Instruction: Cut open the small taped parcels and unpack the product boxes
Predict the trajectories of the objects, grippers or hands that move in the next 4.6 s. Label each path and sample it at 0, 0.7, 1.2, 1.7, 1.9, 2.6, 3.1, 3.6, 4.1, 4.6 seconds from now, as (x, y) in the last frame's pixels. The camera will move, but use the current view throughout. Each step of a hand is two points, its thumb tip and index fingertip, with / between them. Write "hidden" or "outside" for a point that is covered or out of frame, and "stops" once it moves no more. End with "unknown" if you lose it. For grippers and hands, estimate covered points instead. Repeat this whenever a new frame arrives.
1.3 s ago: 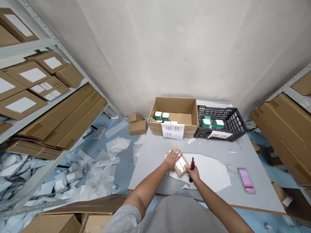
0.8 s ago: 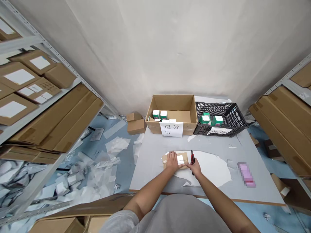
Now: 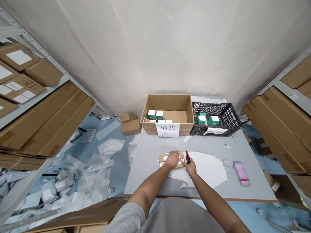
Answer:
red and black utility knife: (189, 161) (189, 169) stops

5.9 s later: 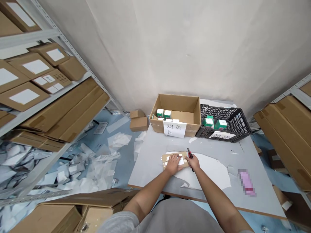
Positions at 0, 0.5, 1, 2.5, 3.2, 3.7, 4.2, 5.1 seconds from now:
red and black utility knife: (191, 159) (191, 160) (194, 168) (193, 167) (194, 169) (193, 170) (191, 168) (192, 174)
left hand: (183, 167)/(182, 157) (184, 168)/(183, 159) (185, 163)/(183, 158) stops
right hand: (184, 155)/(188, 156) (184, 155)/(187, 157) (190, 162)/(190, 164) (188, 161)/(188, 164) (190, 163)/(190, 166) (189, 163)/(189, 167) (188, 164)/(188, 166) (189, 167)/(189, 170)

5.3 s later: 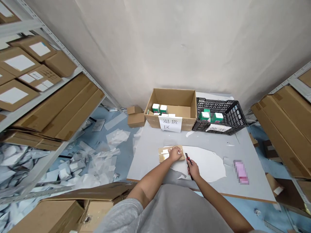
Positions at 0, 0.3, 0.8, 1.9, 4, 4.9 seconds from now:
small taped cardboard parcel: (172, 154) (172, 155) (172, 155) (173, 156) (178, 156) (178, 158)
red and black utility knife: (190, 166) (188, 154) (187, 152) (190, 159) (193, 158) (195, 160)
left hand: (181, 156)/(181, 155) (183, 157)/(181, 156) (183, 156)/(183, 157) (173, 165)/(173, 149) (168, 154)/(167, 155) (167, 155)/(166, 157)
right hand: (186, 160)/(187, 163) (183, 151)/(187, 152) (180, 150)/(185, 150) (182, 158)/(187, 157) (188, 154)/(191, 156) (190, 154)/(192, 158)

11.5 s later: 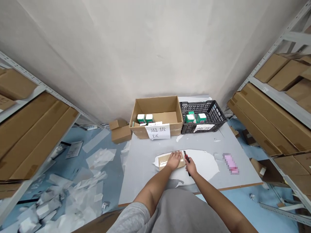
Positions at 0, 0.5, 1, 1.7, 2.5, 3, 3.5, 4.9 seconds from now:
red and black utility knife: (188, 162) (187, 168) (188, 167) (187, 170) (192, 173) (187, 158) (186, 158) (190, 169)
left hand: (178, 158)/(181, 151) (178, 158)/(181, 152) (178, 158)/(181, 151) (178, 157)/(180, 152) (180, 158)/(182, 152) (181, 167)/(180, 158) stops
right hand: (183, 158)/(184, 158) (184, 160)/(185, 163) (183, 160)/(185, 162) (183, 163)/(185, 165) (187, 166)/(189, 167) (180, 156)/(183, 156) (179, 156)/(182, 156) (186, 164)/(186, 165)

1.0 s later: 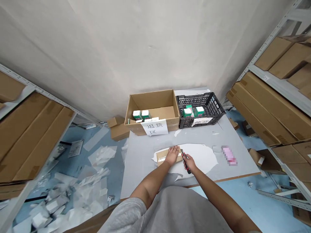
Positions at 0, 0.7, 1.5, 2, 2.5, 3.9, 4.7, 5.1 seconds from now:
red and black utility knife: (186, 162) (186, 164) (191, 168) (185, 153) (184, 153) (189, 164) stops
left hand: (177, 153)/(180, 147) (177, 153)/(179, 147) (178, 153)/(180, 147) (180, 162)/(178, 153) stops
right hand: (182, 156)/(184, 157) (182, 158)/(184, 160) (185, 161)/(187, 162) (178, 151)/(182, 151) (177, 152)/(181, 151) (185, 159)/(185, 160) stops

